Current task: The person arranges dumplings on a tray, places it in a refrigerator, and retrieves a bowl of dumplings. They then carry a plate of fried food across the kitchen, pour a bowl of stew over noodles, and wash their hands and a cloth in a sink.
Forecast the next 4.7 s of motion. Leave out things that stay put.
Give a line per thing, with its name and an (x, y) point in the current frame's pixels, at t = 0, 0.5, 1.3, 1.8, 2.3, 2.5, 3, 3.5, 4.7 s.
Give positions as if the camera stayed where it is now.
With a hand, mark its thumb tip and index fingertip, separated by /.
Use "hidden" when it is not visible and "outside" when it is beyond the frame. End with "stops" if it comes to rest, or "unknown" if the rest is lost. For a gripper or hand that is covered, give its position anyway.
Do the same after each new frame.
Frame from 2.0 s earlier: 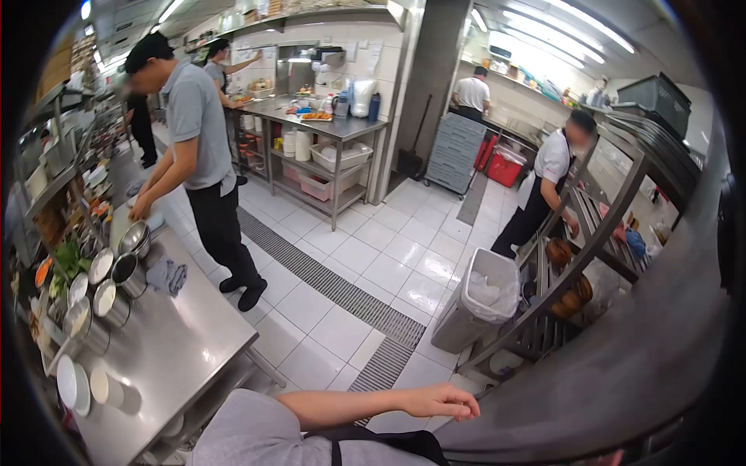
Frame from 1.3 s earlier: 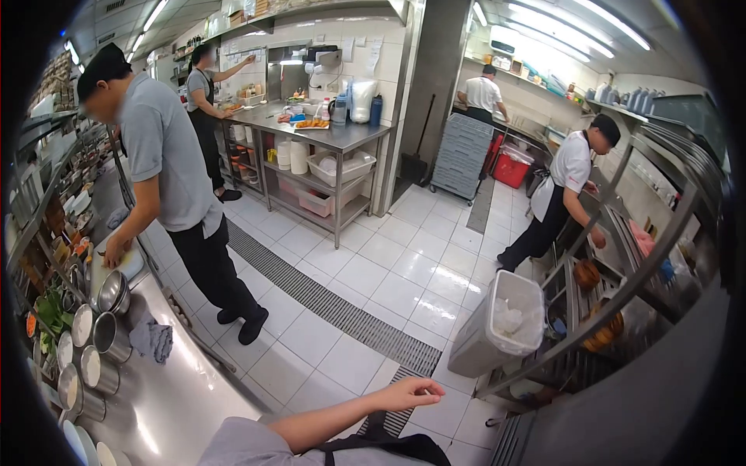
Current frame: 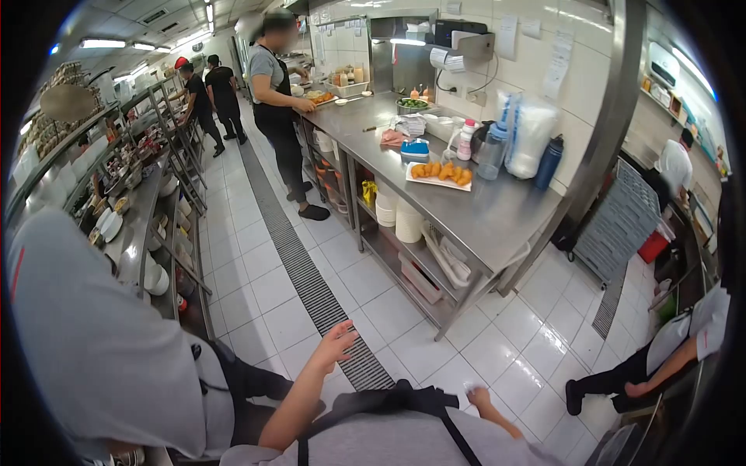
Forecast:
rectangular white plate of fried food: (441, 175) (441, 175) (441, 175) (441, 175) (432, 174) (420, 166) (364, 143) (339, 154) (318, 101)
pink cloth: (393, 139) (393, 139) (347, 159) (394, 148) (388, 152) (388, 152) (388, 152) (388, 152) (373, 148)
left hand: (357, 333)/(352, 322) (298, 249)/(298, 252) (347, 141)/(350, 144) (391, 148)/(393, 135) (407, 171)/(411, 168) (393, 166)/(397, 162) (337, 131)/(337, 130) (325, 136)/(321, 137) (370, 142)/(373, 141)
right hand: (466, 393)/(469, 394) (362, 157)/(363, 152) (344, 158)/(345, 154) (479, 176)/(481, 177) (459, 180)/(459, 180) (446, 171)/(447, 170) (385, 118)/(382, 119) (361, 124)/(358, 123) (369, 143)/(369, 139)

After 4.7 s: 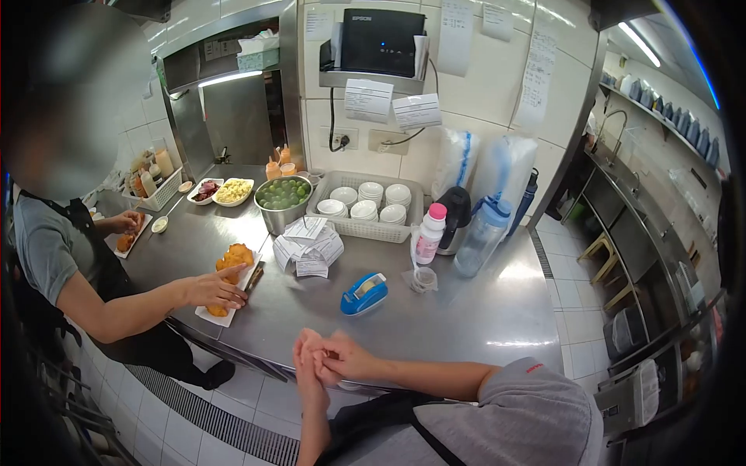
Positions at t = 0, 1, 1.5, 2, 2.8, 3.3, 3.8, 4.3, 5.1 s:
pink cloth: (315, 353) (340, 356) (312, 342) hidden hidden hidden (70, 314) hidden hidden
left hand: (311, 354)/(304, 341) (314, 356)/(334, 341) (246, 423)/(225, 417) outside outside outside (70, 397)/(72, 400) (71, 371)/(71, 371) (57, 238)/(58, 238)
right hand: (323, 368)/(311, 355) (335, 379)/(325, 370) (291, 353)/(282, 336) outside/(181, 461) (182, 415)/(188, 412) (91, 376)/(94, 375) (108, 366)/(112, 365) (74, 300)/(77, 300) (64, 222)/(65, 222)

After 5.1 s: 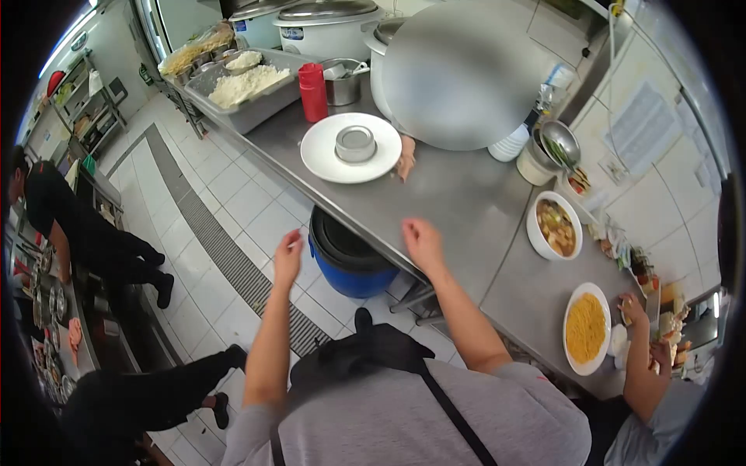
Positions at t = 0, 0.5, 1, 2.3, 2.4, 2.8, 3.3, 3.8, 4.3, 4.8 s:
round white plate with upturned metal tin: (351, 148) (348, 148) (218, 190) (361, 166) (376, 170) (390, 175) (391, 177) (392, 178) (410, 187) (412, 183)
peach cloth: (406, 157) (398, 151) (283, 210) (471, 251) (497, 249) (497, 249) (497, 249) (497, 249) (497, 249) (492, 257)
left hand: (298, 241)/(295, 233) (325, 176)/(321, 170) (204, 251)/(199, 238) (328, 193)/(330, 184) (340, 191)/(343, 182) (357, 147)/(353, 139) (387, 150)/(389, 140) (388, 152)/(394, 150) (402, 159)/(405, 151) (475, 267)/(487, 254)
right hand: (407, 227)/(408, 225) (399, 158)/(402, 149) (279, 196)/(280, 195) (465, 219)/(472, 218) (458, 193)/(461, 192) (399, 141)/(401, 148) (407, 149)/(408, 148) (409, 158)/(411, 155) (436, 165)/(439, 163) (476, 251)/(483, 244)

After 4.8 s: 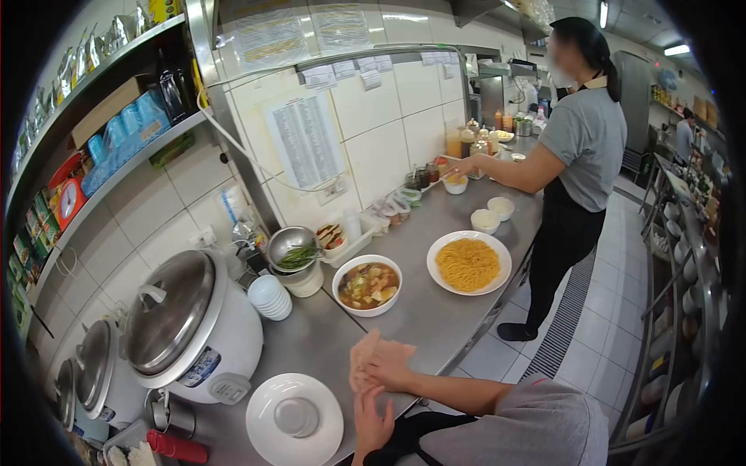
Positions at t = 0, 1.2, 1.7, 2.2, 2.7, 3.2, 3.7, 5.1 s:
peach cloth: (378, 361) (413, 250) stops
small paper order ticket: (429, 58) (409, 59) (417, 59) stops
long paper order ticket: (369, 72) (369, 72) (369, 72) (374, 73) (400, 63) stops
small paper order ticket: (344, 70) (344, 70) (344, 70) (344, 70) (344, 70) (366, 67) (387, 62) (387, 62)
paper order ticket: (318, 76) (318, 76) (318, 76) (318, 76) (318, 76) (318, 76) (318, 76) (321, 111)
left hand: (386, 403)/(376, 390) (376, 340)/(364, 346) (378, 335)/(363, 338) (368, 348)/(356, 359) (375, 328)/(364, 338) (377, 340)/(365, 347) (351, 202)/(345, 189) (344, 99)/(335, 99)
right hand: (369, 380)/(364, 372) (402, 69)/(403, 61) (412, 67)/(411, 60) (381, 77)/(379, 67) (399, 69)/(400, 59) (375, 77)/(371, 66) (356, 70)/(355, 66) (373, 68)/(376, 68)

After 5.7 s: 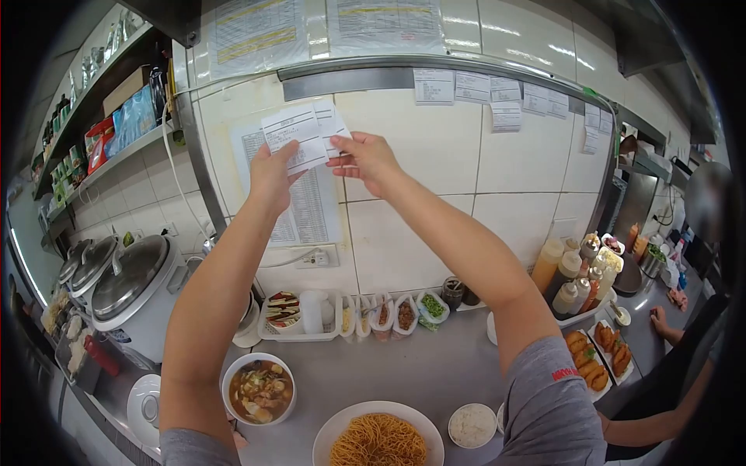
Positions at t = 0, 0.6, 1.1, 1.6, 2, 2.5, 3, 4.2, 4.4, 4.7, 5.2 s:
small paper order ticket: (331, 126) (394, 80) (395, 81) (395, 81) (395, 81) (395, 81) (395, 81) (395, 81) (395, 81) (395, 81) hidden
paper order ticket: hidden (307, 135) (317, 139) (351, 92) (352, 88) (351, 88) (351, 86) (351, 86) (351, 86) (351, 86) hidden
paper order ticket: (294, 139) (280, 150) (285, 158) (284, 138) (285, 144) (283, 129) (315, 96) (306, 91) stops
left hand: (297, 140)/(293, 135) (278, 151)/(275, 145) (278, 162)/(278, 154) (273, 146)/(267, 136) (269, 147)/(269, 135) (267, 132)/(268, 117) (304, 109)/(303, 95) (269, 142)/(278, 115) (237, 179)/(255, 153) (200, 373)/(216, 369) outside
right hand: (335, 137)/(329, 143) (405, 82)/(403, 89) (324, 145)/(318, 150) (366, 104)/(363, 107) (365, 96)/(366, 98) (365, 98)/(371, 101) (368, 111)/(373, 110) (281, 350)/(279, 344) (286, 323)/(285, 316) (380, 147)/(378, 137) (397, 101)/(399, 79)

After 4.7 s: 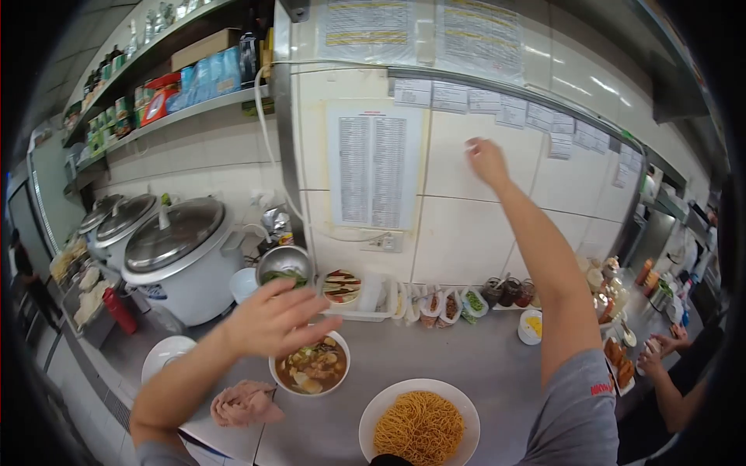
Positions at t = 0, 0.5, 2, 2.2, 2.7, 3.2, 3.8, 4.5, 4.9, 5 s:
small paper order ticket: (484, 101) hidden (376, 304) (332, 372) (284, 323) (445, 113) (451, 96) stops
paper order ticket: (450, 97) hidden (299, 429) (283, 344) (241, 323) (289, 392) (318, 337) (321, 239) (343, 219) (348, 216)
left hand: (309, 326)/(338, 319) outside/(297, 464) (296, 432)/(293, 422) (290, 369)/(291, 358) (273, 339)/(269, 326) (282, 402)/(273, 382) (338, 352)/(321, 325) (347, 274)/(295, 242) (332, 291)/(289, 266) (312, 316)/(279, 296)
right hand: (469, 153)/(467, 144) (479, 118)/(483, 99) (387, 300)/(386, 299) (332, 342)/(329, 339) (317, 306)/(309, 308) (456, 130)/(452, 128) (467, 109)/(473, 99) (414, 178)/(410, 157) (394, 238)/(387, 236) (400, 235)/(393, 234)

